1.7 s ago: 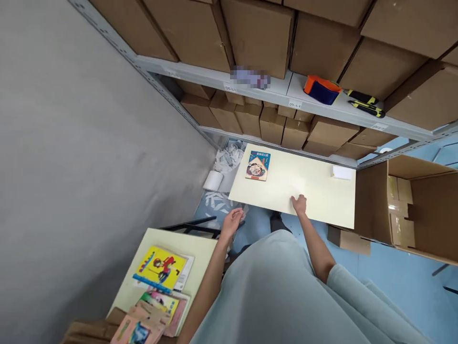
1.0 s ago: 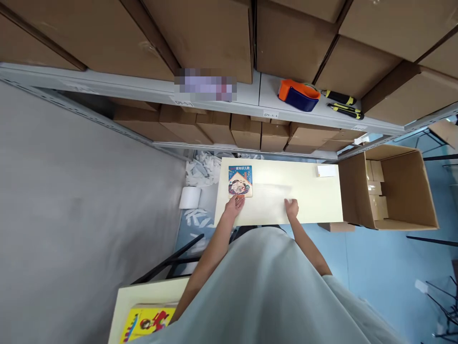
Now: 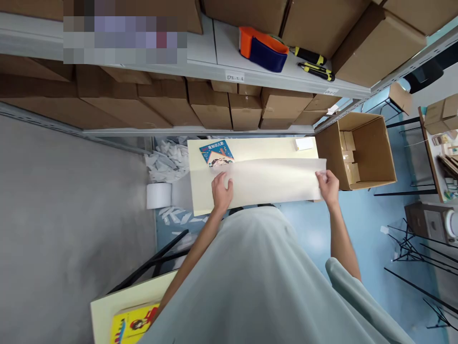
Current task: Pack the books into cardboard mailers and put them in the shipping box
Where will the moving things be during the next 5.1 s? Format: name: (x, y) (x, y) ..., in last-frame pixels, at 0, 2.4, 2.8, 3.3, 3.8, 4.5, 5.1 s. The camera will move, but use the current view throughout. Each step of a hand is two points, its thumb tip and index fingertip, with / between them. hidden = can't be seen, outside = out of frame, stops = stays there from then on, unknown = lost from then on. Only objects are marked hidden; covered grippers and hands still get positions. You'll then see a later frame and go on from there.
blue children's book: (218, 157) (219, 160) (222, 153) (271, 137) (303, 171) (299, 171) (300, 170)
translucent white foam wrap sheet: (270, 181) (259, 180) (256, 182) (256, 182) (256, 182) (272, 178) (278, 176)
left hand: (230, 180)/(228, 173) (213, 157)/(208, 161) (218, 151)/(214, 153) (268, 138)/(260, 135) (300, 167)/(295, 170) (295, 175)/(291, 176) (297, 177)/(293, 176)
right hand: (318, 173)/(319, 178) (234, 180)/(228, 176) (246, 189)/(242, 179) (294, 192)/(289, 182) (305, 195)/(301, 188) (312, 172)/(310, 173) (311, 171)/(309, 173)

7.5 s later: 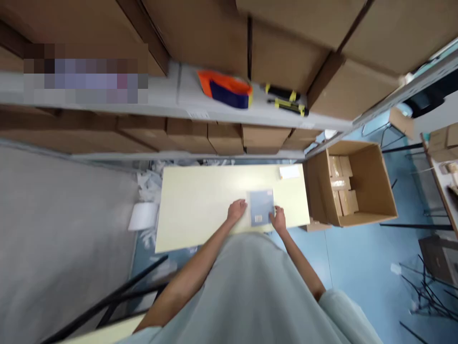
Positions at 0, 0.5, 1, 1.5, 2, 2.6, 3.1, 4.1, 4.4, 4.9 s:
yellow and black utility knife: (288, 107) (288, 107) (288, 107) (268, 172) (250, 219) (247, 196) (245, 196) (244, 195) (244, 197) (244, 204)
left hand: (246, 203)/(247, 204) (242, 140)/(247, 136) (246, 145)/(254, 142) (242, 191)/(245, 191) (252, 215)/(250, 223) (242, 191)/(238, 195) (243, 191)/(238, 193) (244, 191)/(237, 192) stops
right hand: (271, 211)/(272, 207) (277, 132)/(279, 121) (285, 112)/(280, 105) (273, 177)/(272, 169) (253, 225)/(254, 214) (250, 200)/(253, 191) (249, 199)/(252, 191) (248, 196)/(252, 190) (248, 199)/(251, 191) (250, 210)/(250, 200)

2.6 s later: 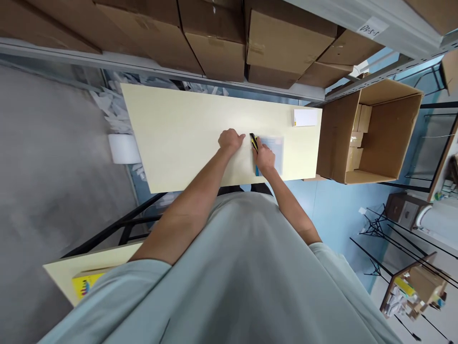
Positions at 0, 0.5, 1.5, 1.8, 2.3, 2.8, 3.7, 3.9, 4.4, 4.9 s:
yellow and black utility knife: (255, 144) (252, 144) (252, 143) (251, 144) (250, 154) (251, 167) (254, 197) (268, 195) (306, 142) hidden
left hand: (243, 136)/(238, 140) (244, 135)/(237, 137) (245, 135)/(236, 135) (247, 134)/(235, 132) (247, 134)/(234, 131) (248, 134)/(235, 133) (243, 146)/(239, 145) (241, 157)/(243, 158) (272, 133)/(276, 124) unknown
right hand: (255, 148)/(258, 138) (253, 146)/(256, 137) (252, 143)/(255, 135) (251, 146)/(254, 137) (253, 159)/(253, 147) (254, 173)/(254, 161) (257, 198)/(255, 186) (263, 192)/(265, 179) (279, 127)/(279, 103) unknown

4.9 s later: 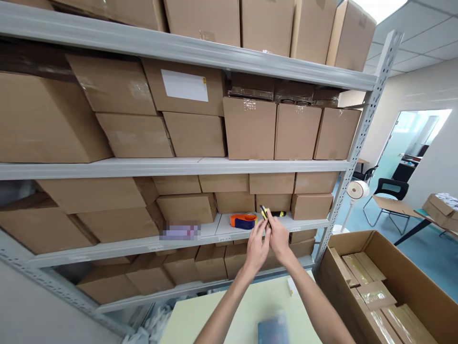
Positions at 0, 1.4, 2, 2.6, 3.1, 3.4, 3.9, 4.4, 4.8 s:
yellow and black utility knife: (266, 215) (272, 158) (273, 162) (275, 258) (289, 159) (287, 161) (290, 169) (289, 160) (287, 158)
left hand: (268, 229)/(270, 219) (262, 211)/(263, 202) (259, 216)/(261, 206) (271, 258)/(274, 256) (288, 228)/(289, 213) (284, 227)/(286, 214) (283, 233)/(284, 220) unknown
right hand: (270, 226)/(266, 208) (273, 165)/(274, 151) (275, 169)/(275, 155) (273, 261)/(274, 255) (290, 168)/(292, 155) (288, 168)/(290, 157) (290, 177)/(292, 167) (290, 169)/(291, 157) (289, 169)/(288, 154)

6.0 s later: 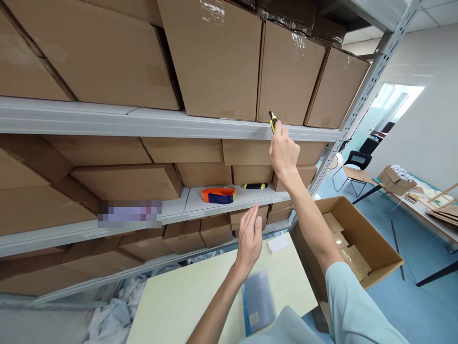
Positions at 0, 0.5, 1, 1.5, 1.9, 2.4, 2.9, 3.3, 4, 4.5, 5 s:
blue children's book: (258, 302) (258, 302) (258, 302) (258, 302) (263, 289) (265, 285) (265, 275) (241, 276) (175, 331) outside outside
translucent white foam wrap sheet: (259, 301) (259, 301) (259, 301) (259, 301) (263, 289) (264, 286) (265, 275) (241, 276) (178, 329) (147, 341) outside
yellow and black utility knife: (273, 123) (258, 194) (257, 191) (262, 194) stops
left hand: (258, 217)/(259, 204) (252, 227)/(253, 216) (249, 222)/(247, 215) (249, 302)/(248, 303) (256, 299)/(251, 303) (254, 293)/(244, 296) (254, 281)/(252, 284) (250, 293)/(253, 286) (175, 334)/(186, 333) (139, 343)/(152, 339) outside/(137, 337)
right hand: (273, 139)/(277, 120) (262, 198)/(261, 193) (261, 194)/(259, 191) (276, 282)/(279, 278) (268, 290)/(274, 291) (265, 290)/(266, 290) (266, 277)/(266, 273) (243, 285)/(243, 277) (206, 305)/(205, 314) (196, 304)/(206, 296) (144, 338)/(174, 295)

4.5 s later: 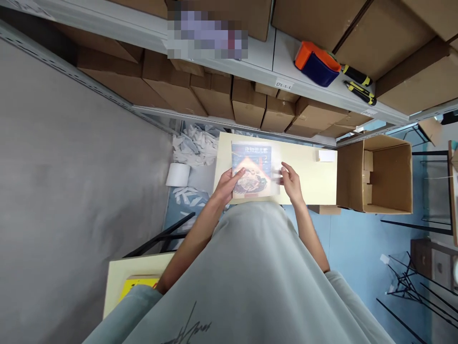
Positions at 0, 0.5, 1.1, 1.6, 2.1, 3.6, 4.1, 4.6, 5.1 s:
blue children's book: (251, 171) (239, 166) (246, 170) (237, 163) (229, 152) (235, 178) stops
translucent white foam wrap sheet: (255, 171) (241, 165) (246, 170) (237, 163) (229, 152) (234, 177) stops
left hand: (246, 169)/(245, 170) (235, 166)/(235, 164) (239, 170)/(242, 166) (234, 161)/(232, 162) (230, 152)/(220, 148) outside unknown
right hand: (282, 166)/(279, 164) (258, 169)/(268, 150) (250, 169)/(263, 149) (245, 160)/(251, 151) (228, 152)/(239, 142) outside unknown

